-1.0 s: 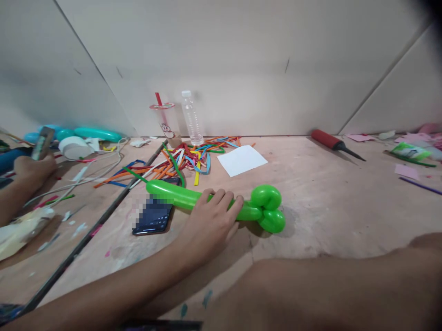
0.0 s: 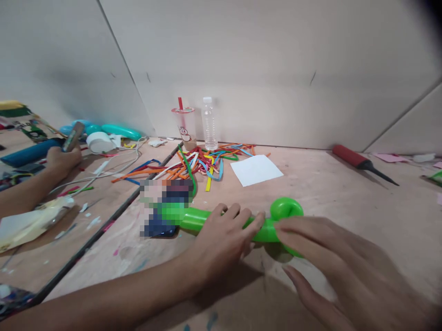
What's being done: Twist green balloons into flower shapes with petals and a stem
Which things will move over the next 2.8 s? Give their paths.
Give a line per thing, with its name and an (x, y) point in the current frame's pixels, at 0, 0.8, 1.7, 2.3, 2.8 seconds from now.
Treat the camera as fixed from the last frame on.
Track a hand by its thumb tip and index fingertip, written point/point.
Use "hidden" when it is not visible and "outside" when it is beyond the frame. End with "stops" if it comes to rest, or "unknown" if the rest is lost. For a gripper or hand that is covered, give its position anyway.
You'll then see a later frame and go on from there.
green twisting balloon: (253, 228) (261, 243) (264, 257) (285, 220) (360, 200)
left hand: (253, 239)/(261, 218) (246, 241)/(250, 234) (248, 257)/(245, 261) (241, 237)/(242, 221) (289, 279)/(282, 258)
right hand: (289, 272)/(271, 242) (272, 256)/(261, 246) (278, 260)/(266, 265) (291, 228)/(285, 212) (371, 189)/(341, 181)

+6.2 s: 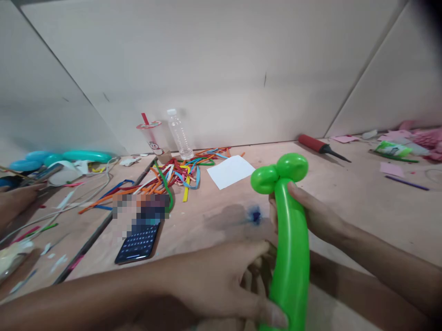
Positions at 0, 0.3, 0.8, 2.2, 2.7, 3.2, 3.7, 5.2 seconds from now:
green twisting balloon: (291, 239) (283, 227) (283, 166) (264, 217) (265, 223) (265, 212) (269, 214) (258, 210)
left hand: outside/(304, 293) (303, 273)/(297, 257) (244, 209)/(232, 154) (254, 221)/(243, 209) (252, 224)/(242, 216) (240, 193)/(232, 171) (258, 221)/(262, 191) (240, 211)/(243, 206)
right hand: (287, 182)/(274, 204) (268, 194)/(265, 200) (294, 169)/(279, 159) (263, 224)/(265, 222) (258, 233)/(262, 222) (267, 218)/(265, 212) (268, 219)/(258, 212) (260, 219)/(263, 210)

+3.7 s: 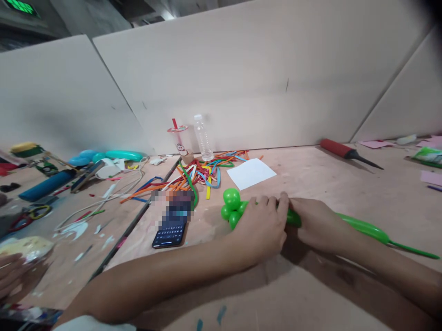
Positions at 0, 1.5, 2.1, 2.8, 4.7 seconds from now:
green twisting balloon: (291, 217) (280, 211) (288, 218) (286, 225) (316, 215)
white sheet of paper: (251, 173) (251, 173) (251, 173) (251, 173) (209, 199)
left hand: (279, 222)/(284, 193) (262, 211)/(264, 207) (271, 217)/(271, 215) (274, 225)/(270, 227) (269, 210)/(259, 218)
right hand: (290, 222)/(279, 214) (282, 221)/(285, 212) (289, 225)/(290, 222) (288, 230)/(292, 236) (328, 199)/(310, 189)

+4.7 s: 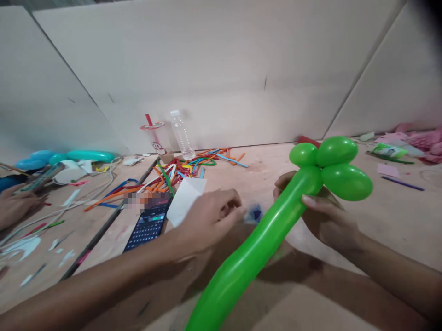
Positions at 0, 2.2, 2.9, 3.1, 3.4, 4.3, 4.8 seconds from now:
green twisting balloon: (287, 210) hidden (253, 233) (250, 229) (247, 223) (228, 203) (235, 214)

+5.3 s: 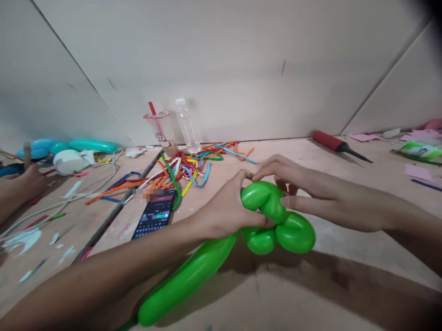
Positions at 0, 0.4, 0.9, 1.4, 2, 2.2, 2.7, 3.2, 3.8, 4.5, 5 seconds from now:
green twisting balloon: (249, 225) (232, 239) (239, 229) (243, 233) (233, 235) (242, 206) (247, 174) (234, 214) (267, 194) (310, 102) (249, 169)
left hand: (279, 223)/(263, 183) (280, 222)/(276, 189) (286, 228)/(288, 205) (280, 228)/(275, 216) (259, 221)/(255, 212) (243, 200)/(243, 188) (238, 182)/(255, 159) (258, 214)/(273, 186) (246, 205)/(276, 170) (257, 181)/(253, 135) (256, 185)/(243, 173)
right hand: (281, 204)/(251, 187) (272, 202)/(243, 200) (286, 194)/(273, 197) (267, 199)/(262, 199) (267, 211)/(275, 214) (254, 202)/(252, 207) (250, 170)/(254, 181) (287, 191)/(246, 202) (280, 206)/(278, 194) (326, 134)/(327, 94) (265, 193)/(268, 161)

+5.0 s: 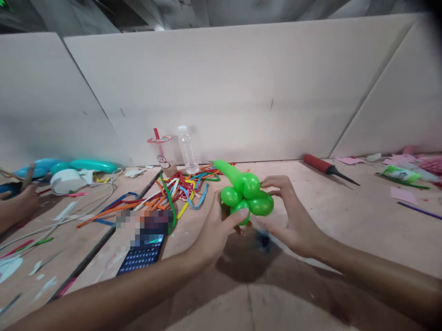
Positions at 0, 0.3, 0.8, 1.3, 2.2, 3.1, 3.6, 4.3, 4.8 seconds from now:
green twisting balloon: (243, 193) (246, 212) (249, 215) (247, 218) (260, 254) (253, 239) (247, 227) (254, 233) (254, 220)
left hand: (250, 208)/(238, 196) (252, 235)/(242, 210) (254, 233)/(242, 215) (247, 224)/(241, 214) (262, 268)/(257, 239) (258, 249)/(246, 218) (252, 234)/(237, 212) (247, 234)/(236, 212) (252, 232)/(246, 213)
right hand: (258, 217)/(259, 186) (253, 213)/(252, 197) (252, 221)/(252, 201) (257, 231)/(247, 202) (263, 245)/(253, 232) (260, 240)/(259, 237) (253, 229)/(246, 224) (259, 217)/(242, 205) (259, 222)/(248, 188)

